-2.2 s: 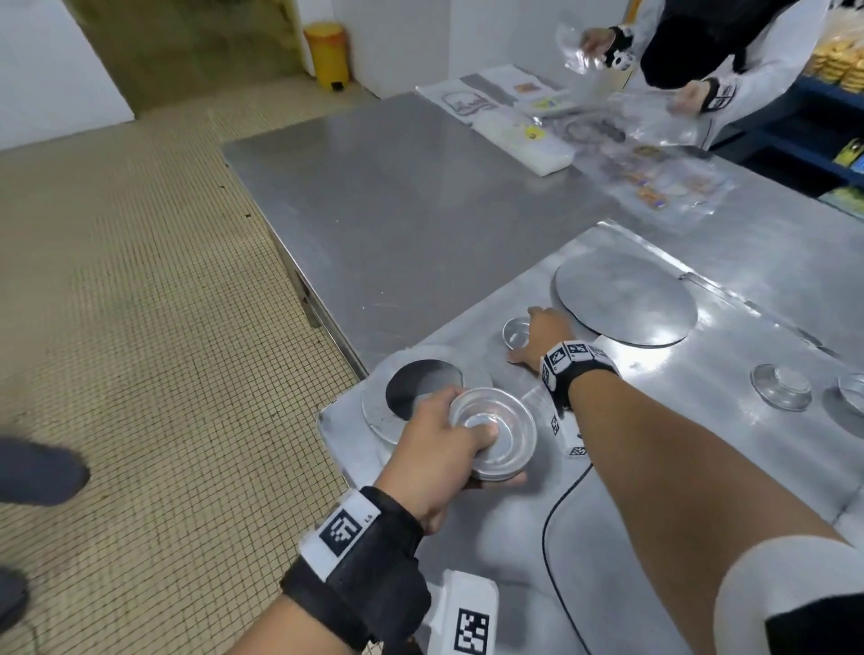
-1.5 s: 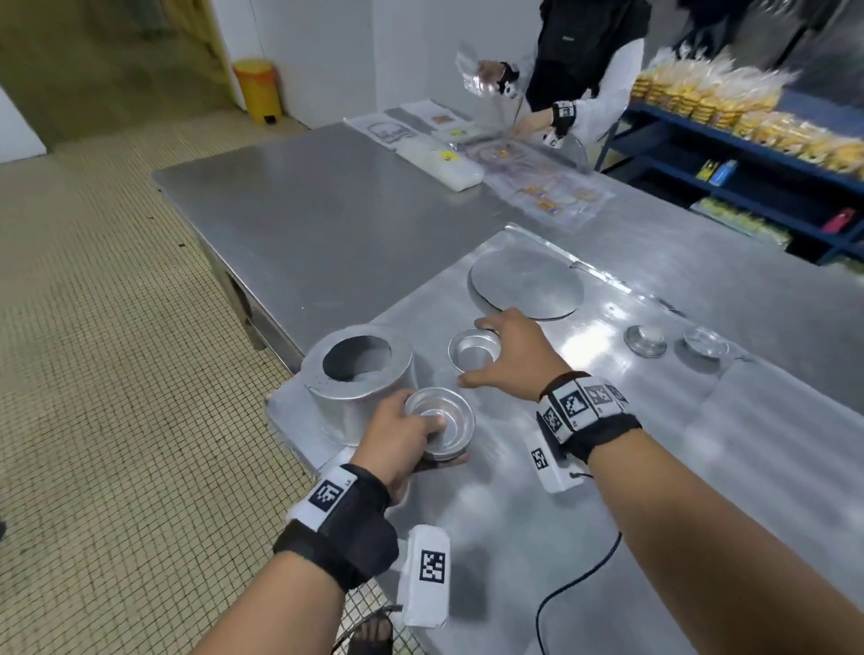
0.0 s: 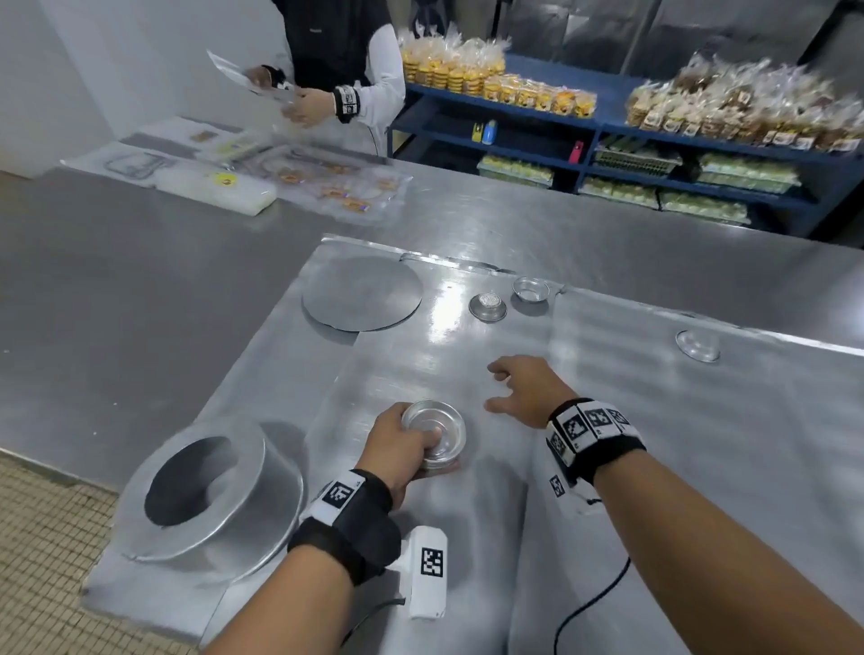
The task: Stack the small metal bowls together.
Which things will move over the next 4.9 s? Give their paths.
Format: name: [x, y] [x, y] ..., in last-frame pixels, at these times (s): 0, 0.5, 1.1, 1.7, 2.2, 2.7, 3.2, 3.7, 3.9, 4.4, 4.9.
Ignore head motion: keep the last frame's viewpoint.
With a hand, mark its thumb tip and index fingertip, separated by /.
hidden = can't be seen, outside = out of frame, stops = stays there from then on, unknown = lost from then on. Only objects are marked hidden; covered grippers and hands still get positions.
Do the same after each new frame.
stack of small metal bowls: [433, 436] [442, 397] [435, 402] [437, 431] [458, 434] [463, 423] [457, 401] [446, 399] [440, 412] [445, 442] [490, 468]
small metal bowl: [433, 431] [442, 394] [435, 399] [437, 428] hidden hidden hidden hidden hidden hidden hidden
small metal bowl: [487, 307] [487, 307] [481, 323] [464, 368] [460, 421] [463, 420] [457, 399] [446, 398] [440, 410] [443, 439] hidden
small metal bowl: [532, 290] [532, 290] [532, 290] [532, 290] [532, 290] [532, 290] [526, 290] [513, 305] [493, 321] [466, 402] [488, 458]
left hand: [435, 443]/[435, 419] [443, 402]/[443, 385] [436, 409]/[435, 389] [422, 384]/[445, 412] [460, 427]/[463, 413] [462, 420]/[466, 408] [458, 398]/[458, 389] [447, 399]/[447, 387] [439, 414]/[440, 400] [443, 377]/[462, 411] [493, 473]/[494, 453]
right hand: [483, 406]/[490, 368] [481, 311]/[501, 292] [477, 328]/[489, 303] [451, 390]/[473, 347] [468, 453]/[481, 404] [503, 387]/[496, 357] [510, 298]/[522, 290] [499, 311]/[531, 295] [485, 333]/[506, 303] [459, 432]/[467, 376] [485, 507]/[490, 429]

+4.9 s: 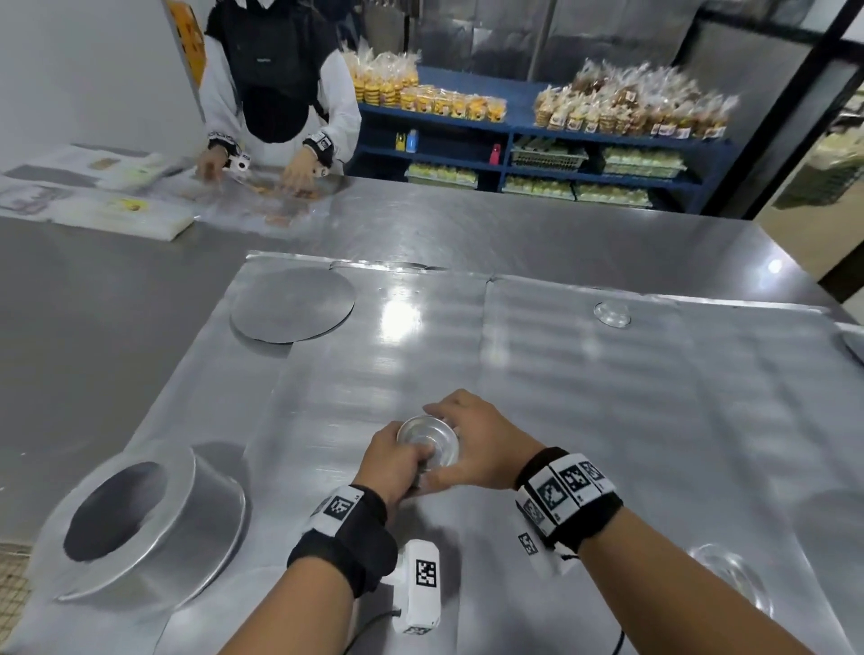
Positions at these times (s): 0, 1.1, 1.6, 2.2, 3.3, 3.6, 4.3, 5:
stack of small metal bowls: [427, 448] [545, 397] [550, 413] [543, 457] [543, 549] [564, 567] [614, 567] [637, 504]
small metal bowl: [428, 442] [550, 389] [555, 407] [547, 453] hidden hidden hidden hidden
small metal bowl: [613, 315] [606, 310] [600, 326] [574, 371] [551, 546] [565, 562] [615, 563] [638, 502]
second stack of small metal bowls: [729, 578] [729, 578] [729, 578] [729, 578] [729, 578] [729, 578] [727, 587] [701, 512]
left hand: [429, 453]/[429, 434] [548, 395]/[546, 386] [553, 414]/[550, 401] [541, 407]/[551, 434] [541, 545]/[555, 522] [562, 571]/[573, 548] [605, 576]/[620, 545] [628, 516]/[644, 494]
right hand: [421, 482]/[422, 411] [599, 318]/[615, 306] [591, 335]/[617, 314] [556, 388]/[582, 348] [553, 612]/[576, 521] [605, 588]/[610, 547] [732, 602]/[747, 593] [707, 527]/[706, 498]

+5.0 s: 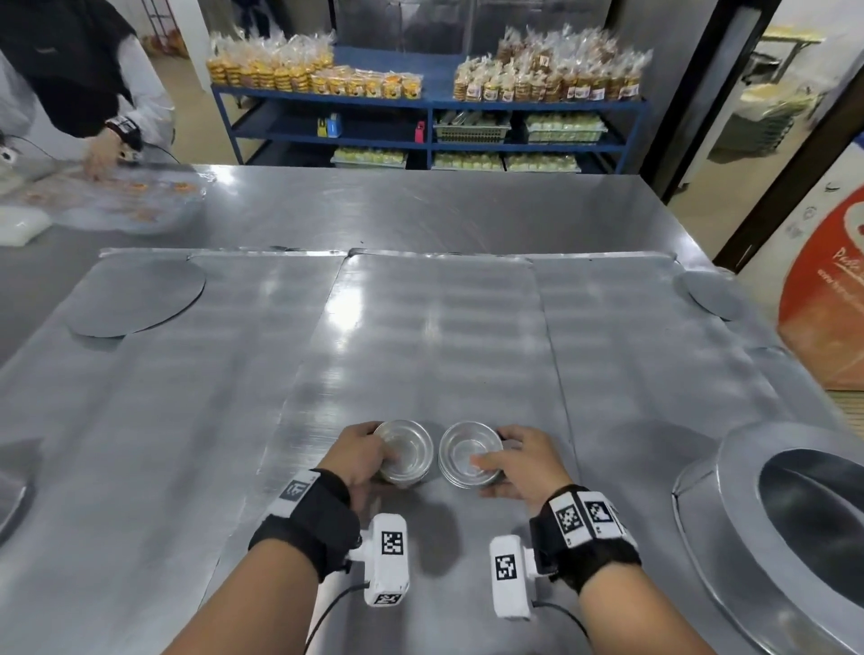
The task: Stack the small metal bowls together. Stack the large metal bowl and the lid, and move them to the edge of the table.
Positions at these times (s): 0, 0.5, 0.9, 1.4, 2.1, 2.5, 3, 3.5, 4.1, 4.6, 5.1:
stack of small metal bowls: [402, 452] [386, 331] [381, 247] [400, 231] stops
small metal bowl: [402, 450] [386, 330] [381, 245] [399, 227] hidden hidden hidden hidden hidden hidden hidden
second stack of small metal bowls: [470, 454] [444, 326] [431, 241] stops
large round metal pan: [783, 533] [783, 533] [783, 533] [783, 533] [783, 533] [783, 533] [783, 533] [790, 540] [692, 414] [509, 375] [427, 457]
left hand: [391, 465]/[410, 442] [380, 340]/[384, 317] [376, 249]/[374, 243] [392, 238]/[389, 234] [417, 224]/[405, 228] [534, 264]/[519, 267] [743, 432]/[717, 404] [762, 498]/[730, 452] [684, 358]/[594, 360] [404, 383]/[412, 351] [318, 470]/[322, 426]
right hand: [468, 466]/[480, 440] [443, 330]/[453, 317] [434, 245]/[441, 237] [435, 239]/[440, 237] [464, 236]/[473, 239] [571, 263]/[576, 269] [813, 470]/[826, 466] outside [841, 460]/outside [670, 377]/[626, 389] [547, 486]/[538, 456]

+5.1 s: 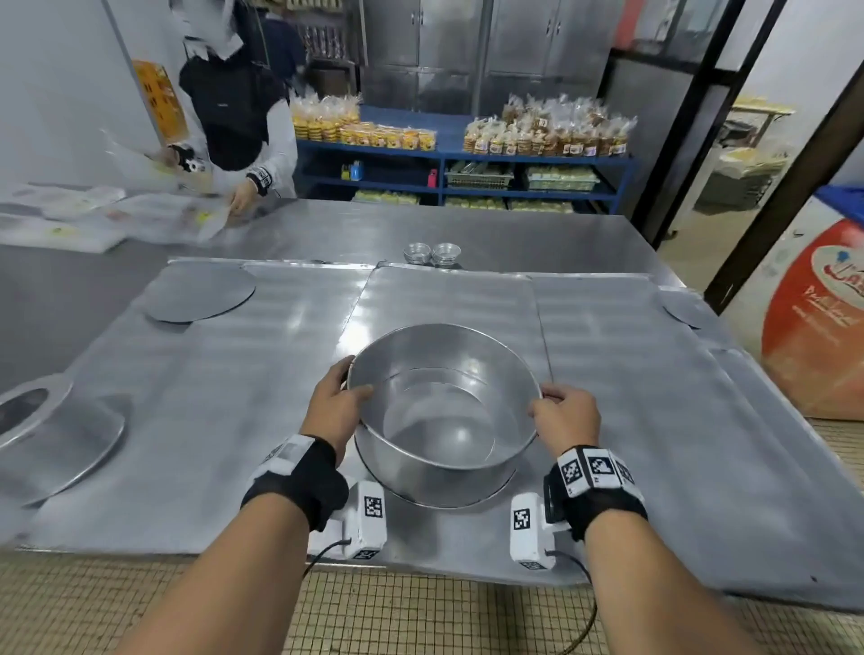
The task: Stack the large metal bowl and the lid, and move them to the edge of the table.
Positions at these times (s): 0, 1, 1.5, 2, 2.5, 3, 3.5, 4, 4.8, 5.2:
large round metal pan: [443, 413] [428, 459] [426, 488] stops
large flat metal disc lid: [197, 293] [197, 293] [197, 293] [197, 293] [197, 293] [217, 308] [228, 277] [312, 274] [434, 426] [432, 444]
left hand: [368, 393]/[371, 363] [336, 449]/[338, 428] [324, 382]/[311, 393] [218, 328]/[200, 336] [183, 306]/[164, 304] [193, 306]/[159, 302] [198, 272]/[144, 263] [282, 277]/[218, 250] [404, 364]/[385, 349] [392, 398]/[388, 390]
right hand: [537, 411]/[530, 392] [499, 443]/[502, 440] [392, 368]/[409, 362] [268, 323]/[280, 313] [237, 299]/[242, 292] [227, 291]/[250, 287] [243, 261]/[269, 258] [328, 274]/[373, 260] [502, 403]/[508, 389] [493, 441]/[510, 427]

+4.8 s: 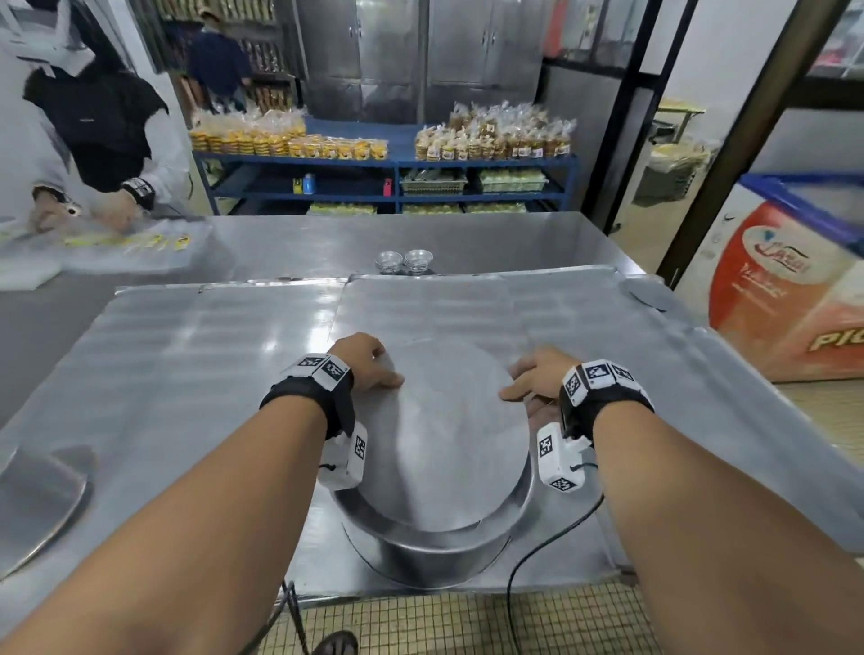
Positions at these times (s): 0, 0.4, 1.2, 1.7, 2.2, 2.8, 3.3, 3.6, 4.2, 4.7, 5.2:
large round metal pan: [432, 520] [432, 520] [441, 485] [451, 394] [457, 280] [477, 224] [468, 238] stops
large flat metal disc lid: [439, 435] [442, 455] [431, 480] [428, 388] [452, 268] [478, 215] [472, 230] [472, 232] [467, 228] hidden hidden
left hand: [403, 375]/[379, 362] [395, 412]/[389, 404] [361, 442]/[352, 428] [353, 370]/[353, 368] [403, 305]/[404, 303] [452, 249]/[445, 244] [449, 247]/[444, 249] [453, 248]/[444, 252] [432, 250]/[428, 255] [264, 308]/[257, 305] outside
right hand: [508, 403]/[512, 388] [507, 443]/[518, 426] [508, 465]/[525, 458] [509, 398]/[514, 395] [483, 315]/[488, 304] [499, 247]/[499, 246] [493, 250]/[494, 254] [489, 249]/[492, 249] [453, 246]/[464, 244] [311, 302]/[323, 296] [52, 427]/[72, 408]

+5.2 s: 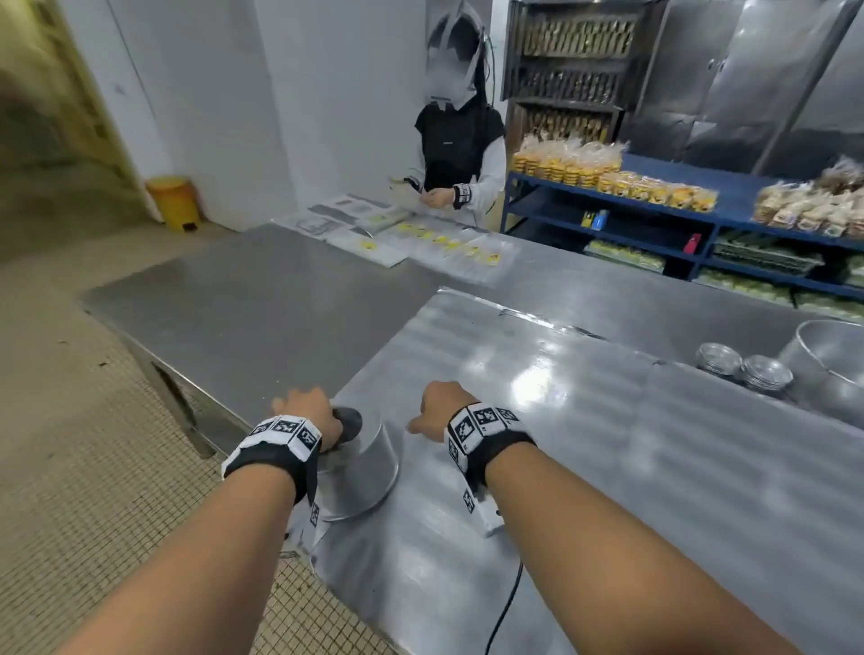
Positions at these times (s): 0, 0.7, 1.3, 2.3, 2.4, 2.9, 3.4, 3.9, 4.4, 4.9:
medium round metal pan: [348, 459] [372, 430] [644, 505] outside outside outside outside hidden hidden hidden
left hand: [336, 422]/[317, 410] [340, 436]/[312, 423] [602, 461]/[569, 486] outside outside outside outside outside outside outside
right hand: [409, 426]/[432, 422] [399, 425]/[425, 411] [687, 563]/[734, 547] outside outside outside outside outside outside outside

